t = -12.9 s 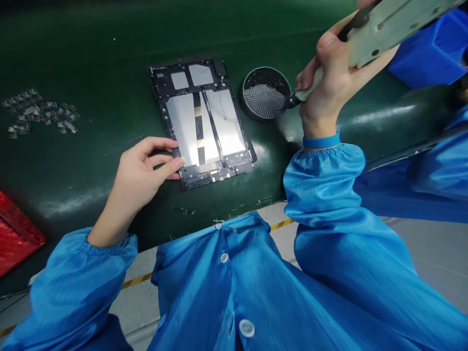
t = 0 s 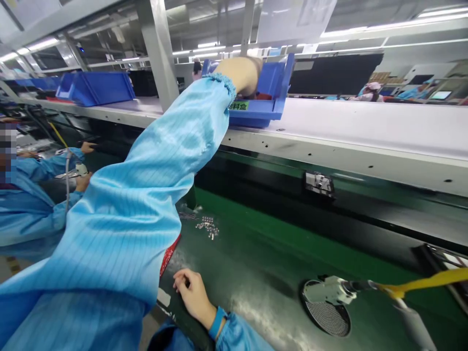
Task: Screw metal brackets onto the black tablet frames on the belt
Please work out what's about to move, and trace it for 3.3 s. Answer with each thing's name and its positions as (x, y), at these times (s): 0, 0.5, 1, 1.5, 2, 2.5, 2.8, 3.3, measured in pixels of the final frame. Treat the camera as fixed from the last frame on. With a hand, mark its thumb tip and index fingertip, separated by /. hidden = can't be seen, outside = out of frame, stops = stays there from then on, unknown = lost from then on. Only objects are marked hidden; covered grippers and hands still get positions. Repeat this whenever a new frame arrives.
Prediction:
blue-handled cutters: hidden hidden (228, 49) (223, 280) (224, 291) (221, 273) (234, 270) (231, 271)
grid panel of small parts: hidden hidden (158, 256) (158, 256) (159, 255) (185, 270) (209, 277) (203, 248)

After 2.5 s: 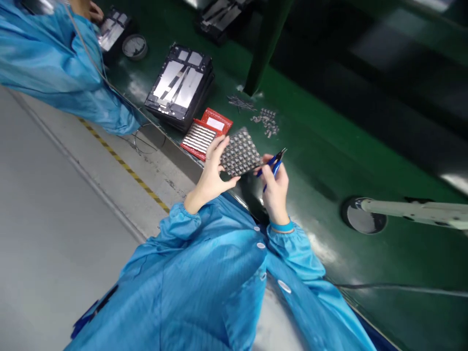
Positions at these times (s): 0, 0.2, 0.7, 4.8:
blue-handled cutters: (273, 165) (289, 165) (287, 165) (263, 151)
grid panel of small parts: (240, 153) (264, 164) (265, 136) (234, 157)
left hand: (238, 177)/(227, 140) (253, 188)/(247, 135) (265, 145)/(256, 134) (228, 143)/(235, 148)
right hand: (264, 168)/(256, 161) (282, 164)/(273, 158) (284, 168)/(275, 161) (251, 144)/(250, 149)

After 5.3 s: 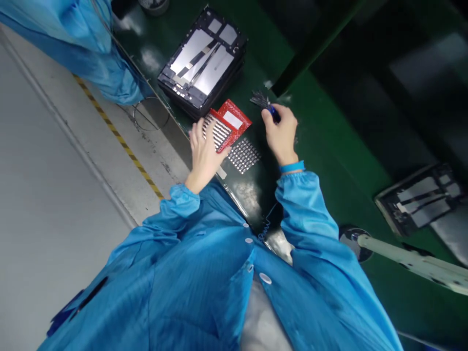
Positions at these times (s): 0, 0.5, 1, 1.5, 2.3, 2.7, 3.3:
blue-handled cutters: (272, 167) (265, 176) (268, 174) (269, 182) (262, 180) (271, 184) (274, 188)
grid panel of small parts: (217, 132) (223, 129) (255, 134) (268, 139) (259, 149) (259, 156) (261, 165)
left hand: (228, 151)/(220, 125) (209, 135)/(234, 141) (259, 146)/(259, 146) (266, 151)/(267, 156) (259, 156)/(260, 159) (259, 151)/(256, 146) (268, 162)/(263, 158)

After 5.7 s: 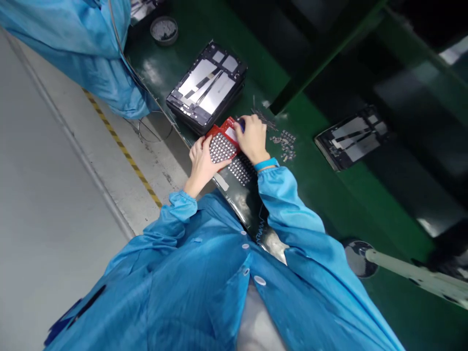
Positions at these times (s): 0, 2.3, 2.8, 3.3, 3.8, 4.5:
pale green electric screwdriver: (420, 276) outside outside outside outside outside
round black screw tray: (359, 258) (368, 251) (366, 268) (366, 267) (368, 266) (372, 262)
blue-handled cutters: (241, 125) (266, 125) stops
grid panel of small parts: (222, 148) (232, 142) stops
left hand: (226, 161)/(213, 137) (369, 270)/(385, 243) (346, 271)/(383, 256) (346, 273)/(383, 255) (355, 276)/(382, 248) (362, 275)/(380, 244)
right hand: (235, 125)/(247, 119) outside outside outside outside outside

